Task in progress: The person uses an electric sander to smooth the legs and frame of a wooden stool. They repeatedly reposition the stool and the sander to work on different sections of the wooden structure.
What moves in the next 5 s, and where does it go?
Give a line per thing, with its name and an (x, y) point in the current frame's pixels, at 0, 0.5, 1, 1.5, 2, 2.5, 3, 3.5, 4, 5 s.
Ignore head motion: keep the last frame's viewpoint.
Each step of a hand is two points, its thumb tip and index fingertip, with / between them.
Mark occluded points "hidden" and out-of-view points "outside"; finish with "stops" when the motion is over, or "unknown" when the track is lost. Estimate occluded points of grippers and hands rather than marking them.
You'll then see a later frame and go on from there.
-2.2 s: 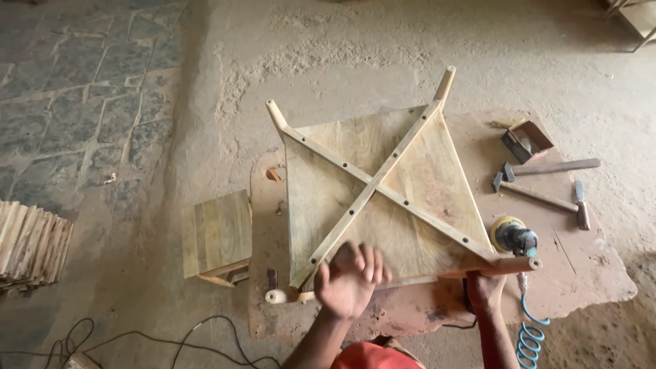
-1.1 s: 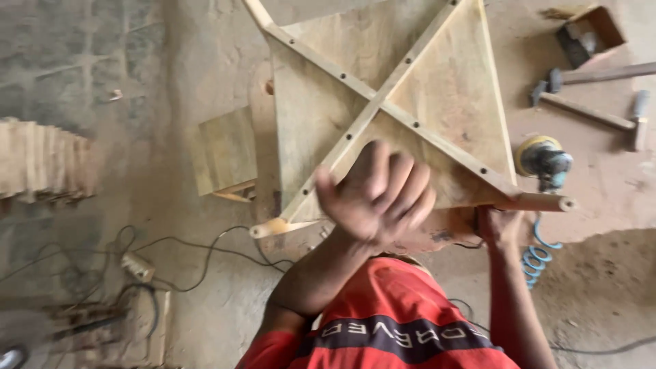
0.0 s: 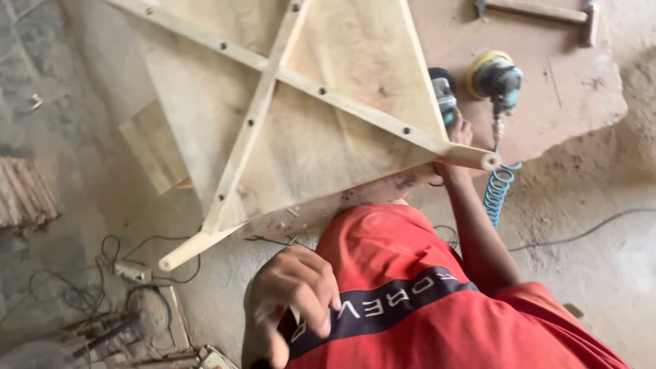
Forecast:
teal electric sander with black disc: (443, 100) (464, 117) (523, 229) (517, 253) (448, 235) (449, 242) (450, 242) (442, 245) (456, 247) (443, 233)
left hand: outside/(310, 349) (389, 296)/(382, 278) (440, 268)/(450, 226) (449, 312)/(465, 248) (460, 306)/(468, 281) (465, 316)/(467, 289) (463, 316)/(462, 288) (452, 313)/(451, 285) (461, 311)/(456, 278) (458, 296)/(446, 255)
right hand: (437, 125)/(456, 108) (469, 114)/(474, 111) (521, 242)/(511, 207) (506, 282)/(523, 241) (434, 280)/(497, 240) (435, 286)/(497, 245) (438, 288)/(503, 249) (432, 290)/(499, 256) (440, 285)/(517, 257) (406, 258)/(480, 244)

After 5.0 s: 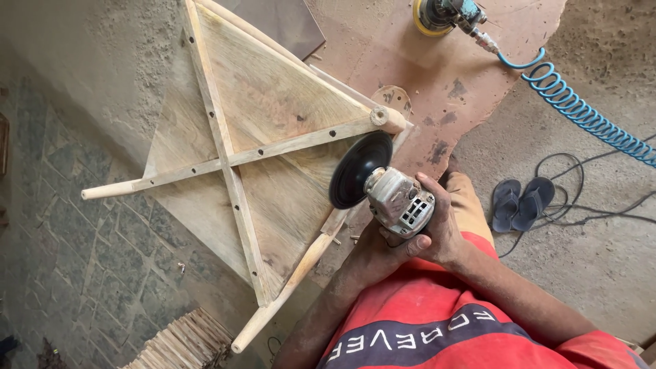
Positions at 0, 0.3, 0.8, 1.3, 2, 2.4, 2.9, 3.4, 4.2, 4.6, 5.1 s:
teal electric sander with black disc: (392, 196) (391, 197) (379, 215) (379, 209) (384, 205) (387, 211) (389, 207) (388, 210) (393, 202) (385, 197) (396, 199)
left hand: (426, 243)/(416, 208) (427, 246)/(414, 209) (418, 256)/(413, 220) (425, 255)/(433, 224) (428, 258)/(438, 216) (430, 262)/(440, 226) (430, 257)/(431, 219) (429, 254)/(418, 210) (429, 243)/(412, 204) (419, 243)/(402, 197) (425, 278)/(406, 220)
right hand: (391, 235)/(427, 180) (391, 236)/(425, 180) (398, 248)/(408, 193) (413, 241)/(408, 182) (419, 245)/(413, 176) (415, 249)/(418, 182) (405, 238)/(422, 183) (399, 241)/(423, 188) (391, 233)/(412, 187) (396, 237)/(415, 179) (423, 206)/(441, 157)

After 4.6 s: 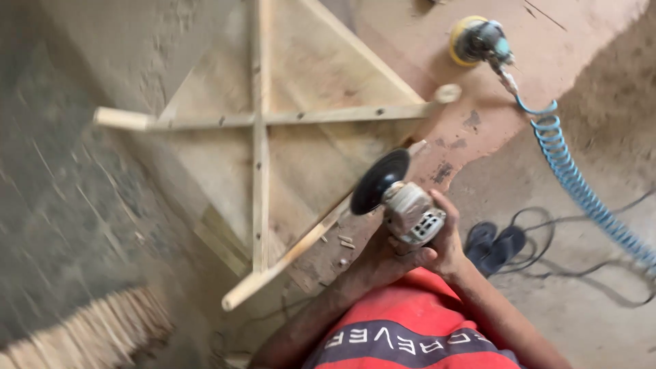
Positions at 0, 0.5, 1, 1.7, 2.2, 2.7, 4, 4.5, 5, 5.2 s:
teal electric sander with black disc: (406, 208) (421, 211) (364, 229) (348, 234) (350, 234) (352, 229) (363, 224) (378, 224) (345, 236) (343, 238)
left hand: (432, 257)/(421, 213) (434, 287)/(428, 231) (388, 291)/(400, 248) (375, 291)/(390, 252) (371, 294)/(390, 251) (371, 290)/(387, 249) (374, 275)/(368, 219) (378, 298)/(377, 233) (364, 306)/(387, 275) (360, 305)/(382, 270)
right hand: (401, 249)/(438, 200) (445, 224)/(470, 186) (367, 266)/(383, 220) (348, 273)/(359, 227) (350, 274)/(366, 226) (352, 267)/(372, 221) (360, 247)/(380, 225) (376, 259)/(414, 214) (353, 278)/(362, 222) (351, 280)/(359, 224)

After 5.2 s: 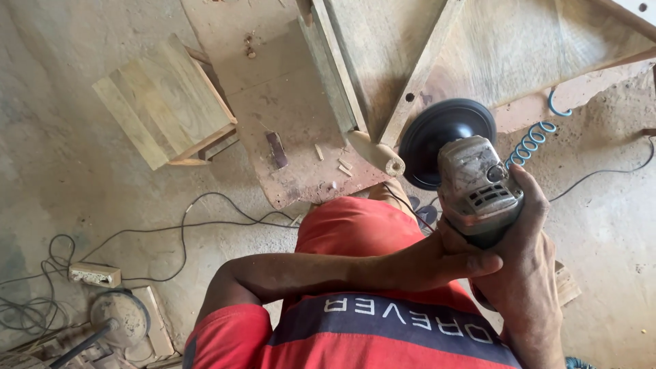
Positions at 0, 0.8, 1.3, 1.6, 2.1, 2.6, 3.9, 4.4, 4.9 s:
wooden stool with X-shaped cross brace: (466, 21) (466, 21) (466, 21) (466, 21) (466, 21) (466, 21) (426, 16) (425, 37) (393, 27)
teal electric sander with black disc: (473, 182) (476, 185) (449, 183) (446, 185) (457, 187) (469, 194) (497, 140) (519, 178) (519, 178)
left hand: (496, 266)/(510, 234) (488, 266)/(503, 246) (455, 248)/(464, 203) (445, 244)/(447, 185) (445, 238)/(451, 176) (447, 234)/(448, 173) (321, 226)/(324, 192) (329, 229)/(336, 212) (366, 265)/(368, 238)
right hand: (454, 234)/(527, 173) (442, 234)/(523, 181) (424, 217)/(489, 188) (419, 209)/(482, 188) (421, 204)/(477, 193) (421, 198)/(484, 154) (468, 90)/(490, 74) unknown

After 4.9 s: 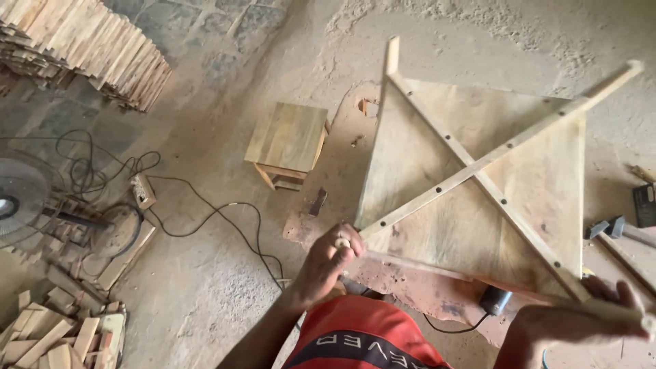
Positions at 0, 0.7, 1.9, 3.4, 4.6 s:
wooden stool with X-shaped cross brace: (475, 169) (460, 136) (509, 152) (492, 160) (492, 160)
teal electric sander with black disc: (497, 297) (497, 297) (497, 297) (572, 349) (565, 321)
left hand: (346, 249)/(359, 253) (466, 294)/(483, 272) (373, 218)/(375, 218) (459, 317)/(465, 296) (477, 362)/(480, 347)

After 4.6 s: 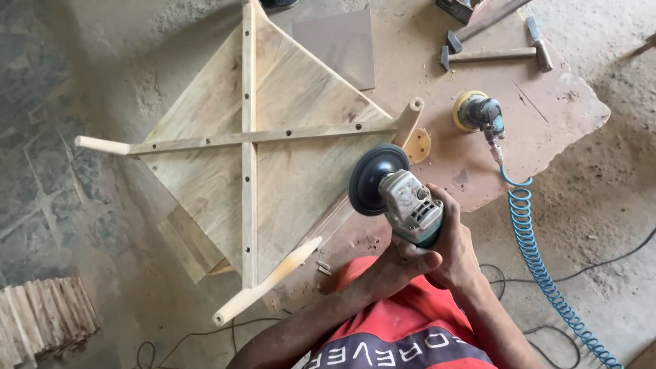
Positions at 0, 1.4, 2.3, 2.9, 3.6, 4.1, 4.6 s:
teal electric sander with black disc: (405, 201) (400, 205) (401, 207) (397, 214) (422, 203) (427, 211) (441, 210)
left hand: (435, 261)/(441, 228) (430, 264)/(431, 226) (429, 263)/(419, 224) (424, 266)/(403, 220) (462, 264)/(461, 235) (456, 262)/(452, 227) (458, 278)/(438, 217)
right hand: (401, 241)/(437, 187) (401, 246)/(434, 190) (394, 246)/(436, 198) (383, 247)/(429, 205) (434, 255)/(454, 182) (415, 253)/(459, 200) (430, 248)/(461, 198)

